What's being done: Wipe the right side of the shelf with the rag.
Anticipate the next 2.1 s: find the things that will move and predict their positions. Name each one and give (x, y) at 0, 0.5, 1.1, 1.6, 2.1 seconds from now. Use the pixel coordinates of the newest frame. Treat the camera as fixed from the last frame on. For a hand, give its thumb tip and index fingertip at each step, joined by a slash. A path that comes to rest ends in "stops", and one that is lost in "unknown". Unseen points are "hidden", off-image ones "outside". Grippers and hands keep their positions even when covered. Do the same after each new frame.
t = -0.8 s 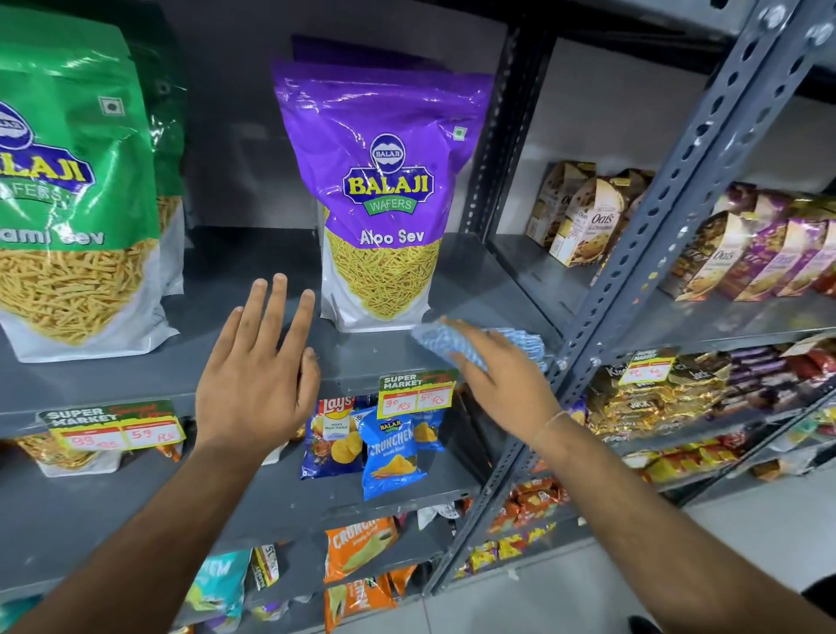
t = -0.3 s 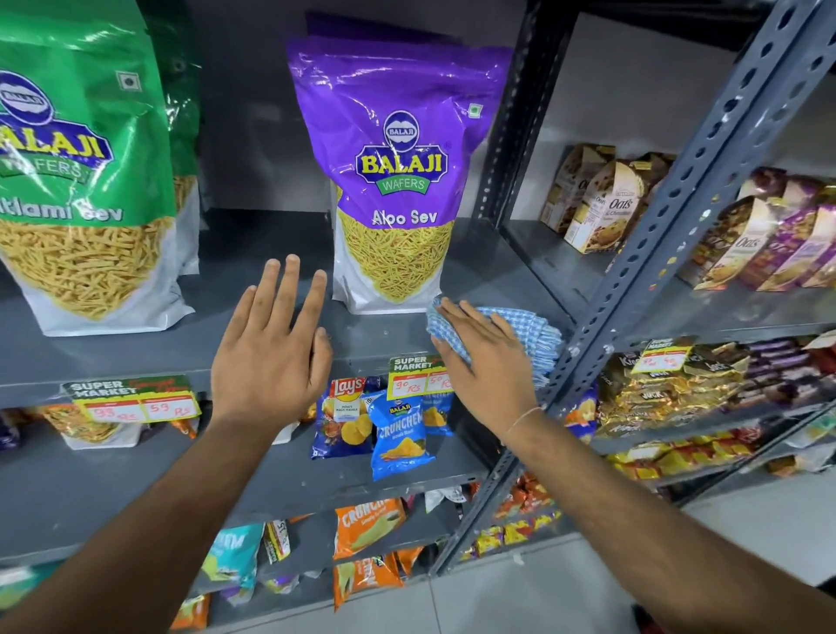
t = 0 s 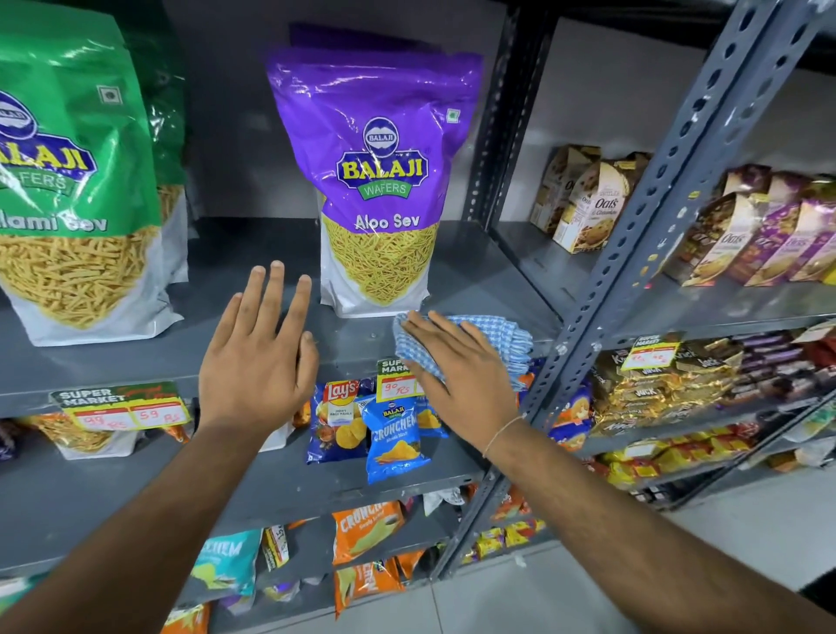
blue checkered rag: (468, 342) (464, 345) (161, 504) (127, 486) (131, 496)
left hand: (300, 327)/(289, 273) (298, 332)/(287, 279) (122, 540)/(122, 469) (35, 536)/(61, 492) (54, 543)/(68, 504)
right hand: (411, 362)/(413, 320) (409, 358)/(411, 323) (144, 516)/(158, 477) (98, 512)/(118, 478) (64, 521)/(118, 475)

